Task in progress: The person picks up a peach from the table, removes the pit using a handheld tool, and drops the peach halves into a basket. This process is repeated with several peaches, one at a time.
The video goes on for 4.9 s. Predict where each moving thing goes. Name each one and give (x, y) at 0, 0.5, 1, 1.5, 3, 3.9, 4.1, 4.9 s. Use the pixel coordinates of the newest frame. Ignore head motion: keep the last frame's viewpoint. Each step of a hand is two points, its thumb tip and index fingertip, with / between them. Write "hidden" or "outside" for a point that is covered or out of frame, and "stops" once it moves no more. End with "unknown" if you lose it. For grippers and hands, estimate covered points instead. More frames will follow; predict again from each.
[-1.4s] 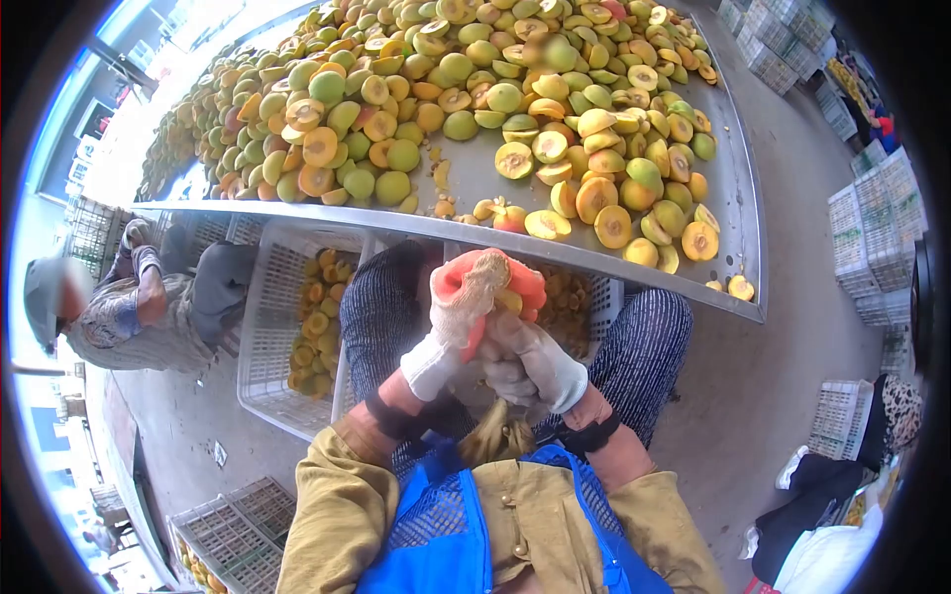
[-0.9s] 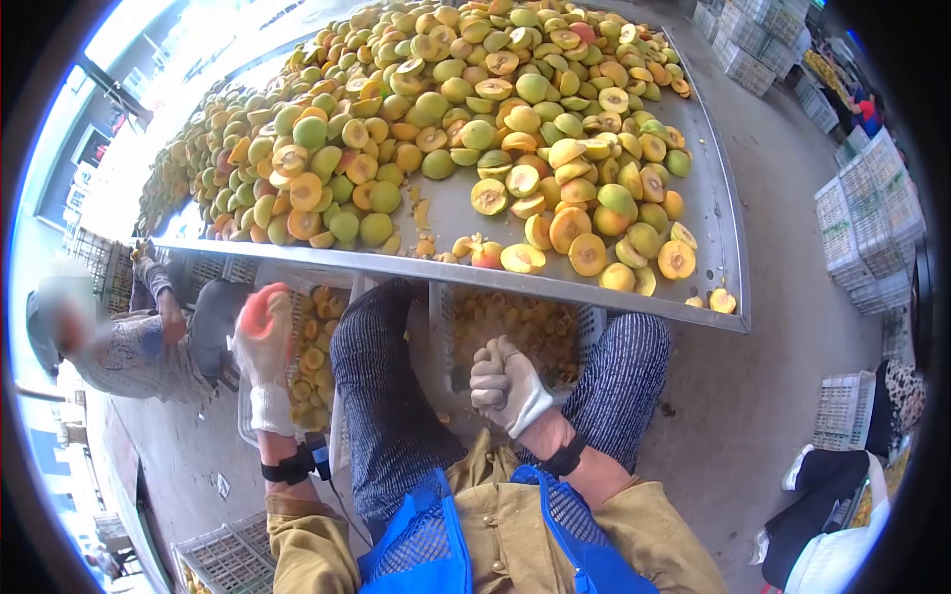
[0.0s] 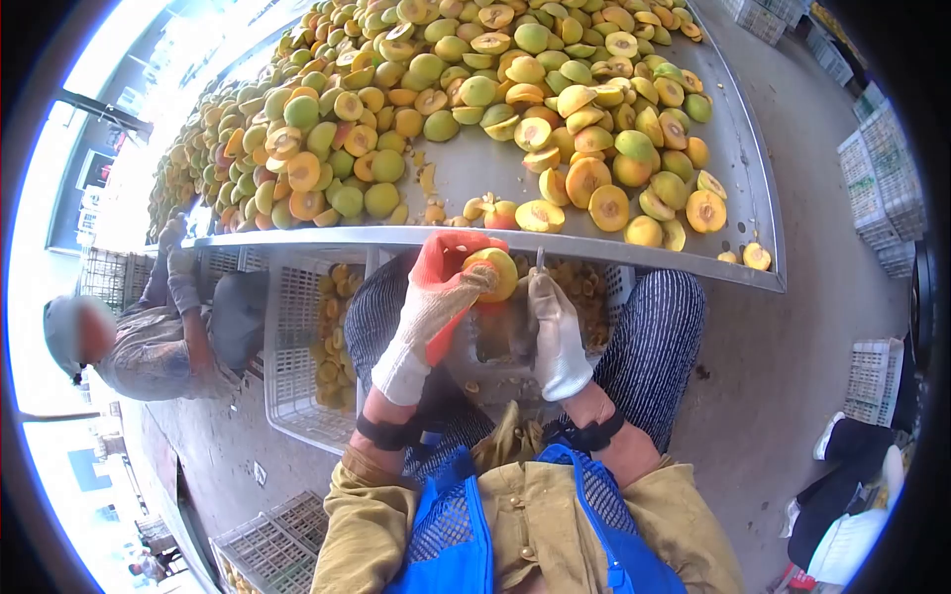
metal pitting tool: (539, 267) (471, 320) (477, 323) (479, 323) hidden (498, 300) (496, 307) (501, 301)
yellow-green peach half: (490, 275) (460, 318) (474, 313) (486, 311) (514, 285) hidden hidden hidden
red-blushed peach half: (501, 215) (501, 215) (501, 215) (501, 215) (501, 215) (501, 215) (501, 215) (478, 181)
left hand: (489, 264)/(481, 236) (441, 282)/(444, 276) (462, 291)/(464, 257) (476, 275)/(486, 256) (503, 261)/(520, 245) (488, 217)/(485, 205) (492, 203)/(484, 211) (481, 179)/(492, 148)
right hand: (540, 275)/(519, 293) (468, 335)/(468, 335) (470, 336)/(477, 330) (475, 339)/(465, 335) (495, 309)/(494, 356) (516, 295)/(495, 336) (513, 297)/(493, 339) (512, 294)/(498, 331)

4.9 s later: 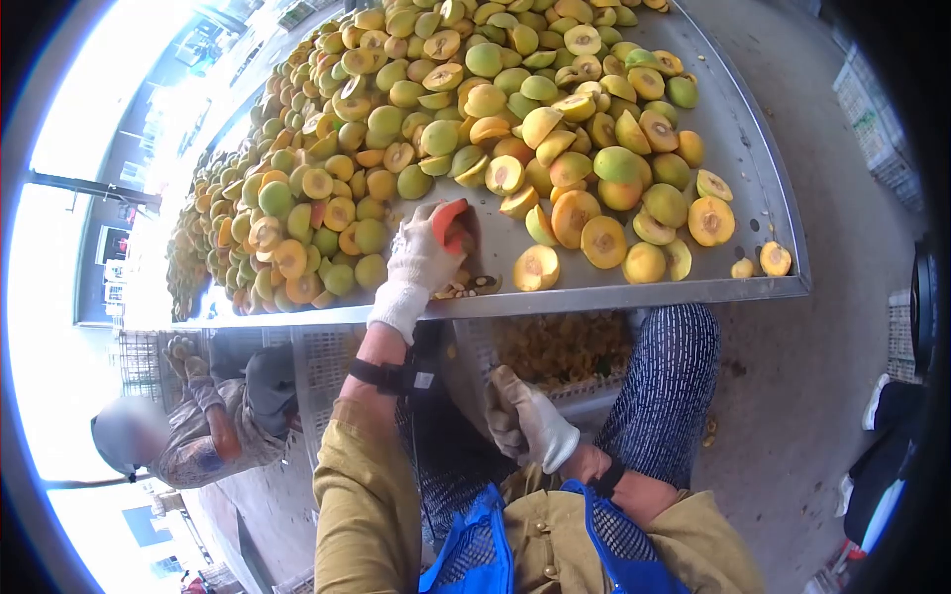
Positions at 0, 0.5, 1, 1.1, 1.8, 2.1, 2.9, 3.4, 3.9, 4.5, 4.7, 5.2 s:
metal pitting tool: (495, 373) (491, 351) (492, 365) (489, 367) (470, 398) (504, 370) (561, 332) (490, 377) (491, 382) (473, 407) (466, 416) (505, 359)
red-blushed peach half: (459, 238) (460, 328) (485, 352) (484, 356) (469, 381) hidden hidden hidden hidden hidden hidden hidden
yellow peach half: (536, 267) (536, 267) (536, 267) (536, 267) (536, 267) (536, 267) (529, 345) (480, 367) (488, 373) (408, 352) (383, 345) hidden
yellow peach half: (539, 226) (539, 226) (539, 226) (539, 226) (539, 226) (539, 226) (539, 226) (539, 226) (539, 226) (539, 226) (539, 226) (491, 253)
left hand: (458, 239)/(462, 203) (423, 314)/(453, 283) (456, 343)/(486, 325) (456, 343)/(485, 327) (433, 355)/(474, 350) (305, 350)/(291, 334) (519, 329)/(518, 282) (440, 361)/(471, 330) (459, 363)/(488, 339) (489, 354)/(512, 340) (360, 324)/(391, 307) (522, 250)/(533, 218)
right hand: (504, 365)/(497, 402) (490, 371)/(486, 378) (485, 387)/(481, 375) (484, 390)/(479, 379) (493, 398)/(497, 443) (519, 359)/(500, 404) (543, 340)/(535, 342) (489, 391)/(492, 389) (486, 398)/(489, 400) (506, 390)/(503, 437) (495, 398)/(491, 448) (509, 357)/(500, 397)

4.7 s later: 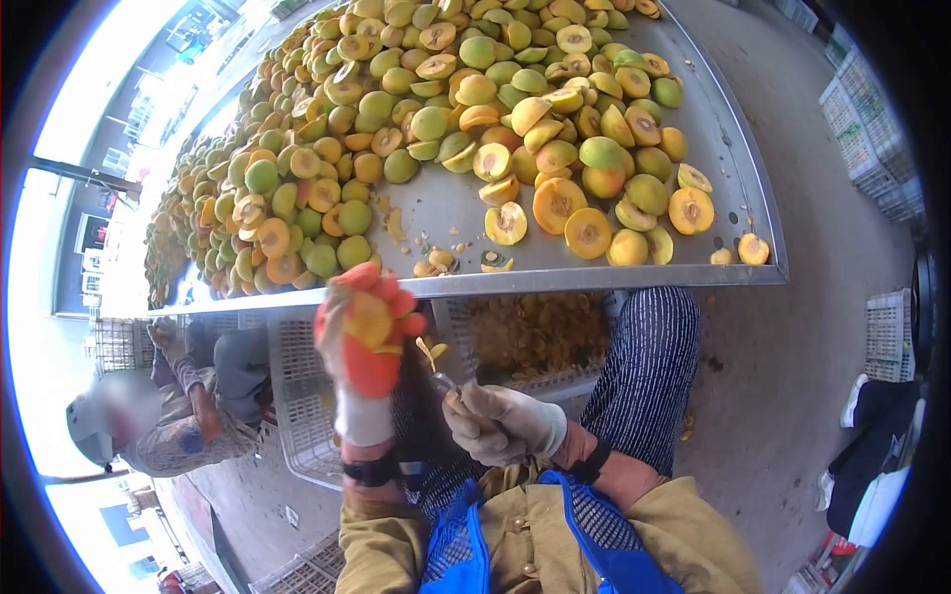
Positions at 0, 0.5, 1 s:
metal pitting tool: (452, 389) (488, 337) (489, 344)
yellow peach half: (505, 224) (453, 247) (415, 265)
left hand: (346, 293)/(378, 279) (508, 230)/(520, 200) (421, 222)/(441, 208)
right hand: (482, 369)/(476, 423) (493, 335)/(483, 376) (493, 344)/(482, 378)

